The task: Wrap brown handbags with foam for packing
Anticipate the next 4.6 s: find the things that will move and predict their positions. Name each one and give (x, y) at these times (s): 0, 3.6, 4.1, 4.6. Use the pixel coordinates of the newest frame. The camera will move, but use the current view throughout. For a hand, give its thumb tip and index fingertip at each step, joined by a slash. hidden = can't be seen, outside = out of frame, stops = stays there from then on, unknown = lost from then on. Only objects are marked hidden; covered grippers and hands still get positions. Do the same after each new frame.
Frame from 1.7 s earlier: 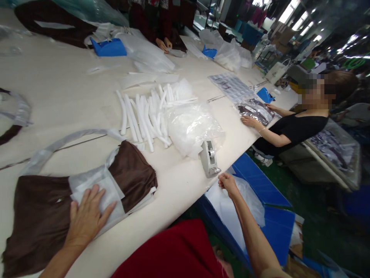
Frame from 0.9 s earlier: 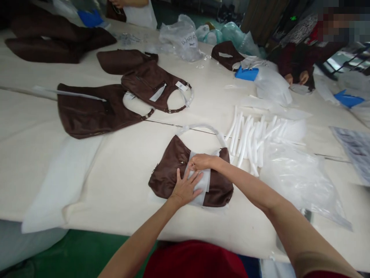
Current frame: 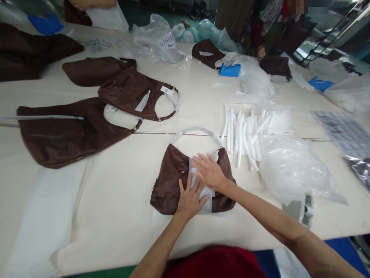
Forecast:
brown handbag: (66, 133) (71, 139) (43, 110) (183, 205)
left hand: (207, 198)/(205, 184) (43, 153)/(27, 160) (2, 93)/(9, 101) (105, 200)/(110, 192)

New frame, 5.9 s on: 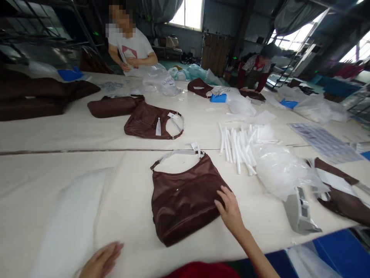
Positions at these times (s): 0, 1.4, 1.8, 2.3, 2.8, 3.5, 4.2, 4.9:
brown handbag: (188, 199) (198, 202) (220, 195) (230, 194) (230, 194) (228, 187) (224, 183) (231, 192)
small white foam sheet: hidden hidden hidden hidden (288, 194) (277, 204) (229, 187) (223, 209)
right hand: (217, 202)/(217, 194) (233, 235)/(231, 229) (239, 221)/(237, 217) (286, 197)/(287, 196) (289, 196)/(291, 206) (283, 208)/(283, 215) (236, 183)/(233, 187) (232, 210)/(232, 213)

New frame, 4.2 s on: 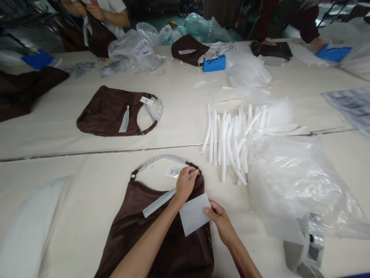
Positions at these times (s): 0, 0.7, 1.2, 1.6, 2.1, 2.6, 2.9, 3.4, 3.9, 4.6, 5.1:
brown handbag: (162, 236) outside outside outside outside outside outside outside outside outside outside
small white foam sheet: (195, 214) (166, 265) (204, 203) (197, 210) (193, 213) (187, 206) (186, 211) (187, 208) (184, 205) (182, 206) (180, 209)
left hand: (195, 172)/(193, 173) (195, 194)/(196, 199) (187, 215)/(188, 208) (184, 217)/(189, 209) (186, 216)/(189, 215) (184, 218)/(184, 207) (183, 217)/(183, 208) (184, 215)/(182, 205) (187, 215)/(182, 203) (181, 208)/(180, 207) (172, 213)/(178, 212)
right hand: (206, 209)/(203, 210) (179, 267)/(181, 268) (216, 213)/(222, 211) (197, 210)/(193, 202) (191, 204)/(189, 203) (189, 208)/(189, 202) (188, 209)/(188, 199) (188, 206)/(186, 199) (186, 203)/(183, 197) (192, 206)/(190, 204) (185, 207)/(185, 211)

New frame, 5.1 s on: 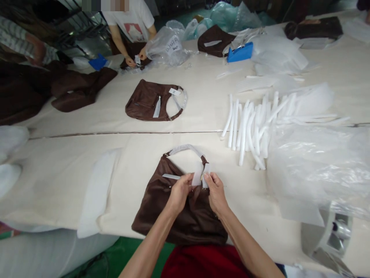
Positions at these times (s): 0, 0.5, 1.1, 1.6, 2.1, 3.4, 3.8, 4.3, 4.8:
brown handbag: (176, 207) (175, 205) (174, 206) (172, 213) (175, 212) (187, 199) (187, 201) (185, 206) (183, 203)
small white foam sheet: (201, 175) (203, 174) (200, 175) (205, 181) (211, 177) (222, 188) (220, 188) (221, 192) (218, 192)
piece of clear tape: hidden hidden hidden hidden hidden hidden (331, 274) (241, 221) (221, 195)
left hand: (195, 174)/(200, 177) (201, 170)/(208, 172) (206, 173)/(206, 173) (212, 178)/(212, 178) (212, 183)/(212, 183) (224, 192)/(222, 193) (226, 191)/(221, 194) (224, 194)/(221, 199) (220, 193)/(221, 200)
right hand: (206, 174)/(205, 179) (204, 172)/(203, 178) (203, 177)/(203, 182) (204, 186)/(206, 189) (209, 185)/(207, 189) (354, 258)/(350, 263) outside (251, 226)/(248, 230) (220, 196)/(226, 204)

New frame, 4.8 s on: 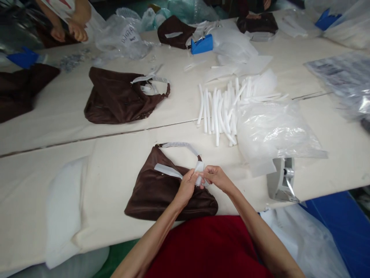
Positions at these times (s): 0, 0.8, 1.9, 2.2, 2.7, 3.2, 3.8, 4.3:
brown handbag: (168, 189) (170, 184) (168, 193) (173, 191) (167, 184) (191, 186) (184, 197) (185, 203)
small white foam sheet: (199, 171) (194, 172) (203, 160) (212, 153) hidden hidden hidden hidden
small white foam sheet: hidden hidden hidden hidden hidden (258, 164) (233, 176) (182, 167)
left hand: (200, 171)/(202, 178) (195, 172)/(197, 176) (180, 162)/(185, 157) (144, 160)/(144, 157) (154, 144)/(163, 150) (174, 165)/(175, 167) (174, 169)/(177, 169) (174, 171)/(176, 175)
right hand: (200, 173)/(207, 179) (199, 173)/(203, 176) (200, 160)/(198, 161) (206, 153)/(210, 150) (185, 185)/(187, 172) (253, 176)/(260, 176) (241, 174)/(242, 172) (178, 161)/(179, 160)

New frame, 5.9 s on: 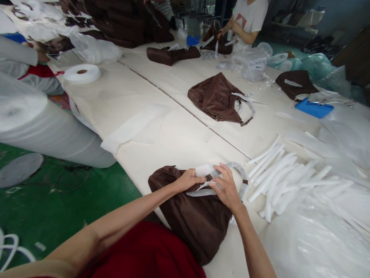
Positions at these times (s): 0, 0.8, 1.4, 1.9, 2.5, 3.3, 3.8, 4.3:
brown handbag: (194, 216) (193, 206) (195, 200) (198, 197) (196, 197) (197, 205) (196, 201) (191, 203)
small white foam sheet: (206, 175) (205, 175) (204, 173) (204, 175) (211, 174) (216, 182) (217, 182) (213, 183)
piece of clear tape: hidden hidden hidden hidden hidden hidden outside (216, 191)
left hand: (208, 180)/(205, 182) (203, 183)/(203, 183) (201, 175)/(201, 173) (197, 167)/(198, 176) (209, 177)/(201, 179) (213, 186)/(209, 184) (213, 187)/(208, 184) (210, 186)/(204, 187)
right hand: (212, 183)/(212, 185) (211, 185)/(213, 164) (212, 177)/(206, 171) (213, 179)/(206, 179) (228, 187)/(221, 182) outside outside (219, 195)/(214, 202)

